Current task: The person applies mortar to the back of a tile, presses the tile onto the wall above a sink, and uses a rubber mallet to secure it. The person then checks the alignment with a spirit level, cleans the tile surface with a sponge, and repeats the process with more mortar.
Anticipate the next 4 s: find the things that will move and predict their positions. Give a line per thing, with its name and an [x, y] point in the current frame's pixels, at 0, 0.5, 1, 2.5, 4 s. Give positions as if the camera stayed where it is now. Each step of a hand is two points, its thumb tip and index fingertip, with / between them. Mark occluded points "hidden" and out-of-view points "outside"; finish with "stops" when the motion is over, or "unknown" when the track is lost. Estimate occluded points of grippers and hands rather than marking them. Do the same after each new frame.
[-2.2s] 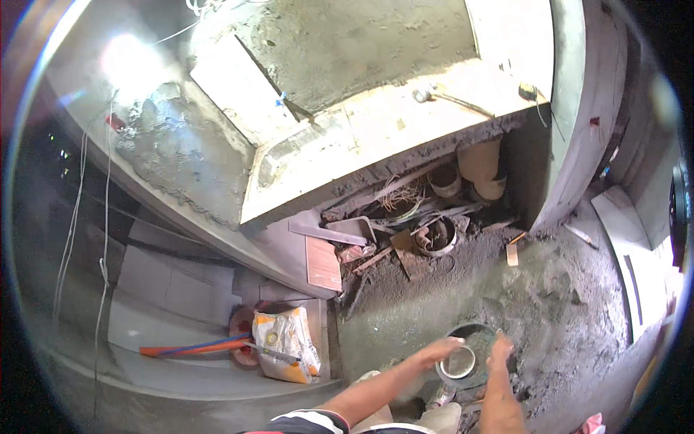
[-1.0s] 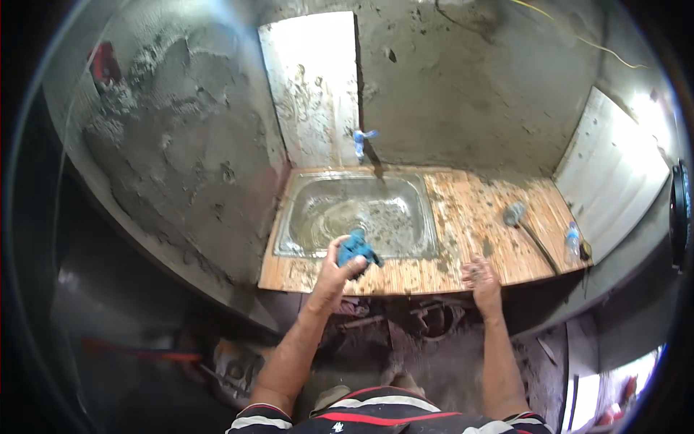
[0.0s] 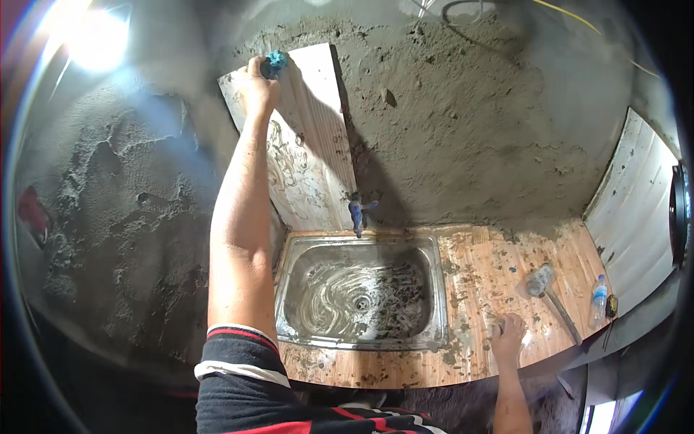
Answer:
blue cleaning sponge: [273, 64] [317, 200] [228, 59] [290, 163] [351, 183]
left hand: [269, 77]/[261, 62] [306, 205]/[308, 192] [220, 74]/[214, 58] [280, 174]/[279, 159] [341, 194]/[344, 178]

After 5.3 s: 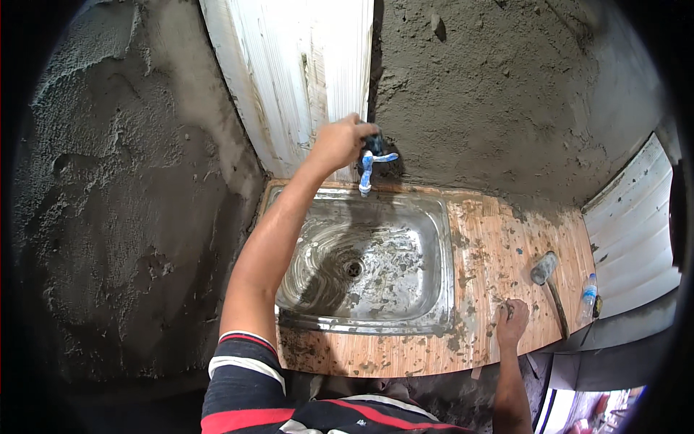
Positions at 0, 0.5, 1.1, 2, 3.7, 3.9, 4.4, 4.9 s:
blue cleaning sponge: [372, 141] [360, 147] [328, 174] [321, 176] [219, 63] [215, 28] outside [300, 55]
left hand: [358, 141]/[371, 125] [339, 159]/[346, 151] [326, 180]/[314, 174] [334, 187]/[332, 184] [231, 57]/[227, 59] [217, 21]/[211, 21] outside [297, 64]/[298, 54]

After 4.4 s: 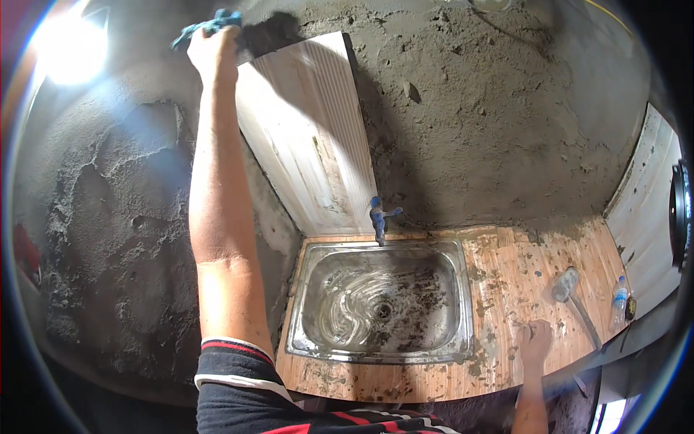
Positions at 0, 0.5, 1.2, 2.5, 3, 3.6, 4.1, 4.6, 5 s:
blue cleaning sponge: [213, 26] [309, 135] [291, 158] [294, 220] [361, 226] [307, 234] [303, 274] [298, 328] [288, 392]
left hand: [236, 29]/[227, 25] [309, 143]/[308, 134] [293, 173]/[286, 155] [296, 228]/[292, 227] [369, 242]/[369, 237] [304, 246]/[305, 246] [294, 285]/[295, 283] [284, 340]/[286, 339] [276, 407]/[276, 404]

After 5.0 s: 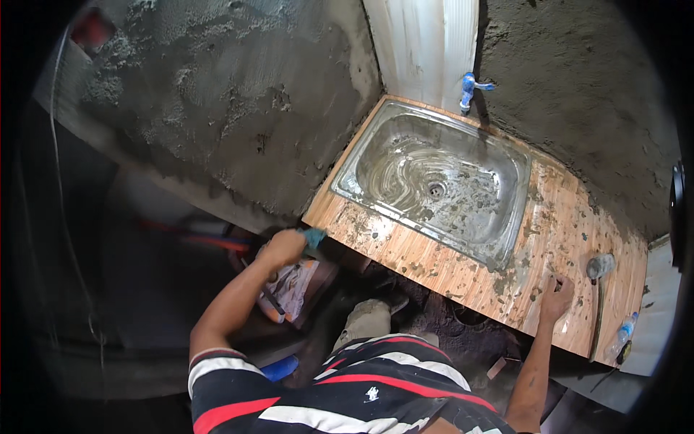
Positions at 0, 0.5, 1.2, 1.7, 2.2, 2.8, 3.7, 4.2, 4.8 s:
blue cleaning sponge: [312, 238] [312, 196] [401, 169] [395, 195] [456, 196] [357, 152] [377, 114] [353, 179] [315, 210]
left hand: [294, 251]/[296, 248] [311, 205]/[314, 192] [396, 181]/[399, 174] [386, 197]/[384, 195] [456, 211]/[455, 201] [352, 155]/[351, 147] [371, 127]/[373, 123] [342, 192]/[344, 186] [307, 213]/[308, 205]

